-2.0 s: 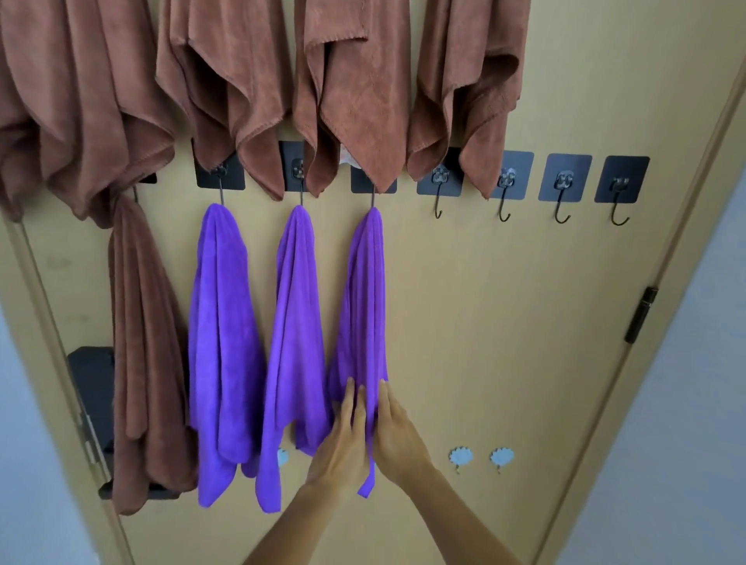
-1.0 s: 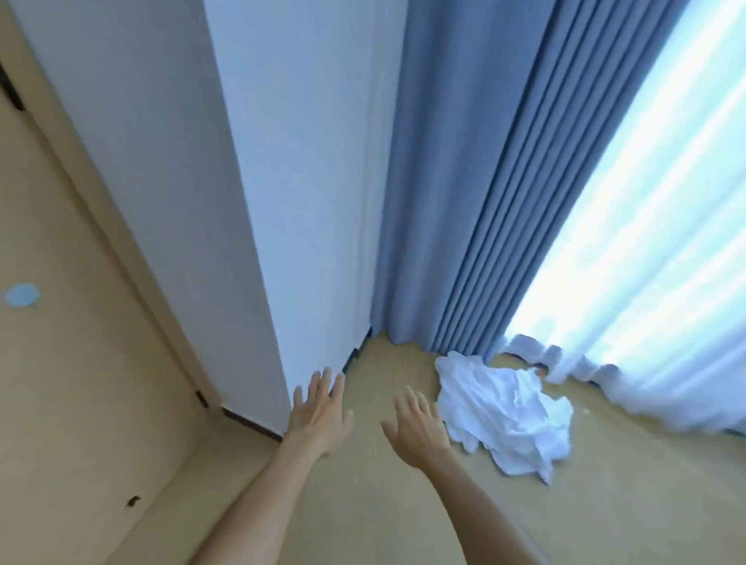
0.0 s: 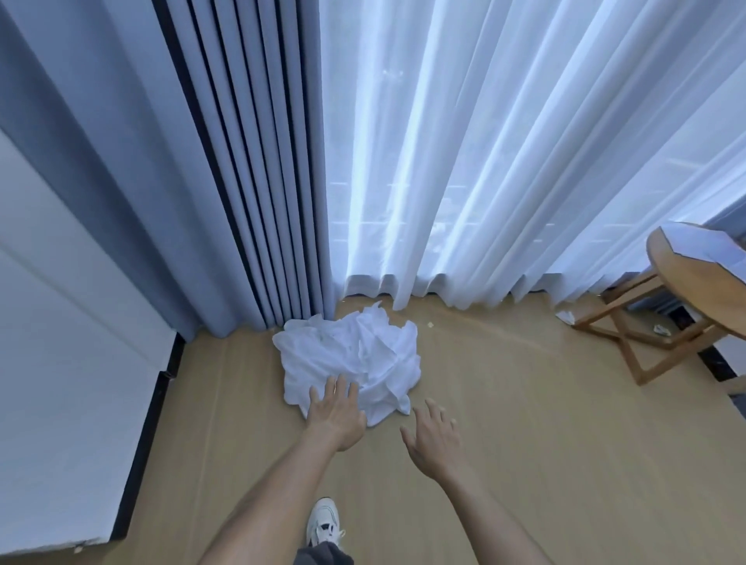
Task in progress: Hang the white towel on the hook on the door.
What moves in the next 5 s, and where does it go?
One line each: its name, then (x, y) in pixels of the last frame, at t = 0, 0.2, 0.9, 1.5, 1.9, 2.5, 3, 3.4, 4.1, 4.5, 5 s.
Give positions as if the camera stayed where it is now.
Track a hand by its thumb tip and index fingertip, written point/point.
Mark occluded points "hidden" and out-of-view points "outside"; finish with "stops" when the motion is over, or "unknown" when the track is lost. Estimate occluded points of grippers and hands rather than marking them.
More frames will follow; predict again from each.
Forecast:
white towel: hidden hidden hidden (391, 344) (389, 337) (386, 342) (400, 288) (376, 253) (353, 348) outside hidden
left hand: (361, 404)/(352, 377) (377, 368)/(368, 345) (392, 322)/(379, 312) (368, 366)/(358, 356) (365, 355)/(354, 347) (362, 363)/(352, 358) (349, 258)/(352, 244) (348, 231)/(347, 232) (199, 295)/(212, 300) outside unknown
right hand: (402, 424)/(415, 403) (421, 381)/(429, 372) (414, 322)/(412, 315) (376, 345)/(376, 341) (387, 336)/(393, 337) (390, 336)/(393, 340) (384, 246)/(379, 246) (362, 192)/(358, 196) (260, 249)/(200, 249) outside unknown

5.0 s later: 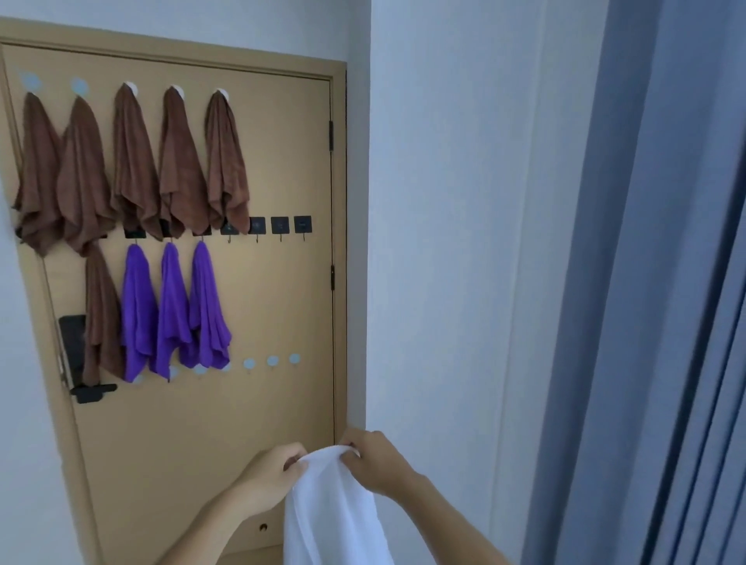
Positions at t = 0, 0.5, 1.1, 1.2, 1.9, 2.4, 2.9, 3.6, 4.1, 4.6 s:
white towel: (333, 513) (246, 525) (245, 439) (243, 434) (228, 364) (217, 313) (224, 286) (221, 290) (225, 291) (233, 291)
left hand: (302, 458)/(299, 475) (260, 436)/(261, 444) (234, 370)/(236, 373) (234, 367)/(233, 373) (222, 320)/(218, 327) (216, 275)/(216, 275) (207, 241)/(214, 240) (219, 254)/(222, 249) (228, 292)/(225, 278) (229, 336)/(226, 323)
right hand: (351, 448)/(348, 452) (284, 435)/(297, 442) (245, 372)/(249, 373) (249, 364)/(253, 368) (239, 323)/(237, 321) (238, 277)/(237, 276) (238, 244)/(236, 238) (229, 255)/(233, 248) (228, 285)/(233, 270) (239, 325)/(244, 312)

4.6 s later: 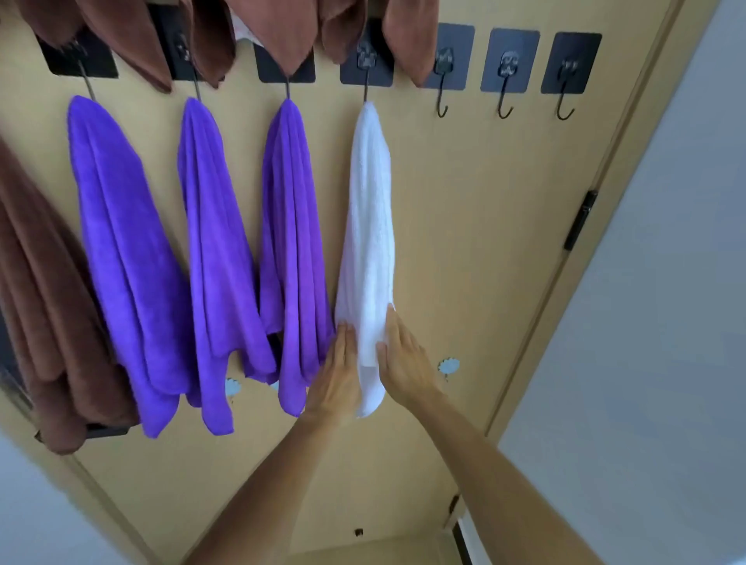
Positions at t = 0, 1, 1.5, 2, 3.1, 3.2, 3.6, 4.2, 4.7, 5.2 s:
left hand: (356, 360)/(344, 323) outside unknown
right hand: (384, 344)/(390, 306) outside unknown

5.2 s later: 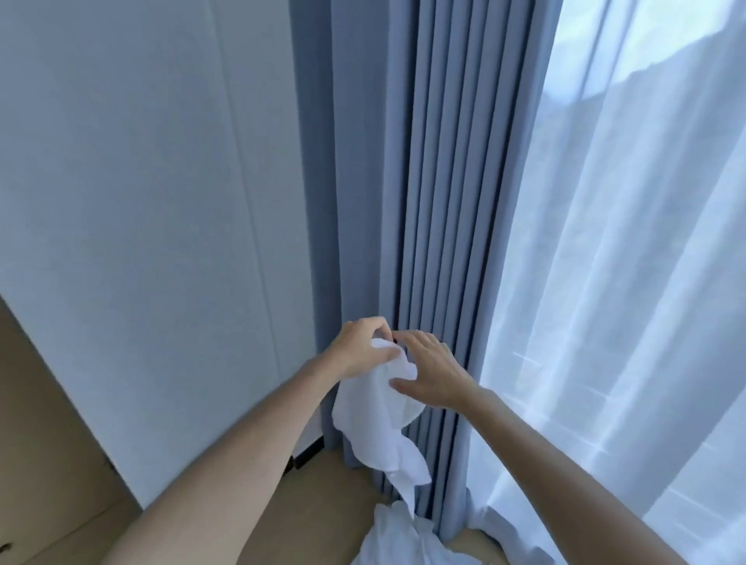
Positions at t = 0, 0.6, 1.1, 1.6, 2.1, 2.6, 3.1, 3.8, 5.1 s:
white towel: (375, 414) (86, 539) outside outside outside outside outside outside outside
left hand: (396, 347)/(388, 346) (14, 439)/outside outside outside outside outside outside outside outside
right hand: (390, 376)/(390, 336) (116, 390)/(122, 388) outside outside outside outside outside outside outside

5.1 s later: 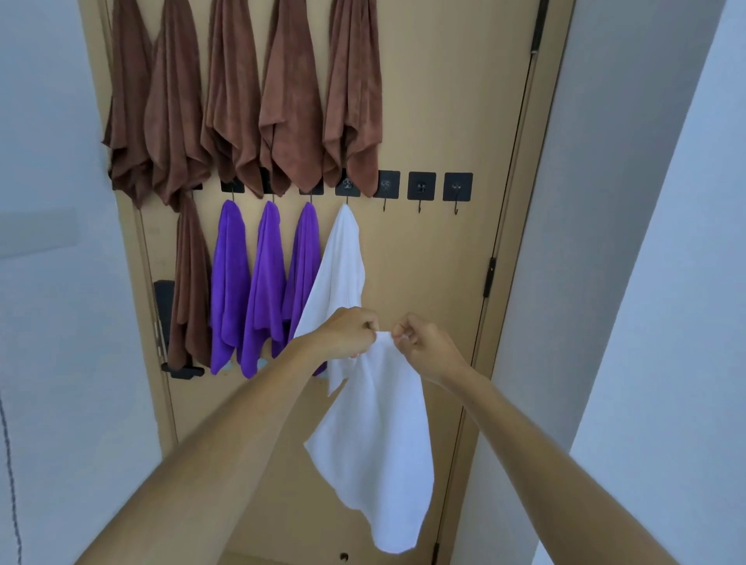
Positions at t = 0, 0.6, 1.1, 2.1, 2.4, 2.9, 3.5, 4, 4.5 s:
white towel: (379, 443) (384, 337) (392, 295) (384, 312) (384, 304) (387, 294) (380, 298) (380, 298) hidden
left hand: (365, 331)/(372, 342) (373, 237)/(375, 244) (368, 196)/(371, 200) (381, 249)/(375, 226) (373, 281)/(370, 267) (378, 362)/(366, 326) (364, 416)/(366, 395) (430, 555)/(438, 522) outside
right hand: (402, 337)/(395, 337) (397, 245)/(390, 243) (400, 206)/(389, 195) (380, 245)/(389, 229) (378, 273)/(390, 256) (378, 341)/(388, 324) (384, 413)/(396, 402) outside/(477, 563) outside

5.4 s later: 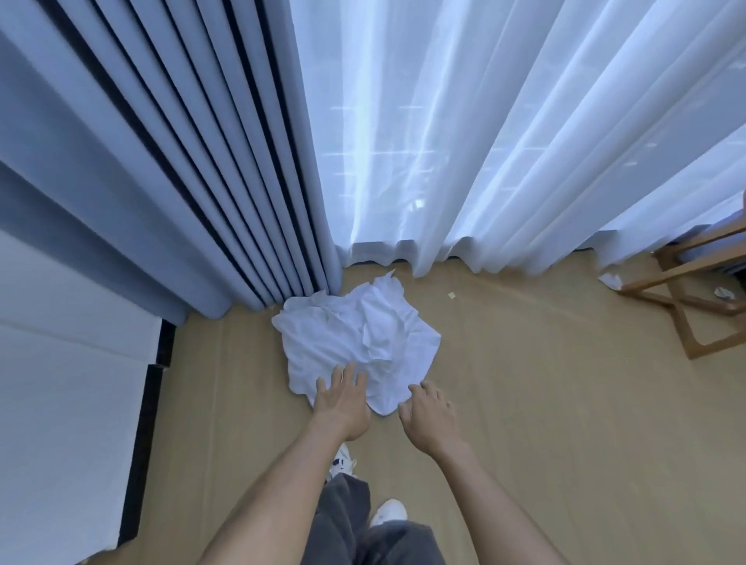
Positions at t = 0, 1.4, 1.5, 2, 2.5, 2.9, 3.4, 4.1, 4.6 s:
white towel: (317, 340) (319, 334) (321, 328) (308, 226) (375, 147) (227, 252) (46, 439) hidden hidden
left hand: (363, 396)/(360, 367) (323, 369)/(316, 354) (308, 343)/(301, 330) (276, 234)/(257, 216) (257, 36)/(268, 46) (206, 29)/(148, 45) unknown
right hand: (402, 399)/(411, 382) (335, 344)/(329, 344) (335, 339)/(326, 332) outside outside (183, 58)/(193, 52) unknown

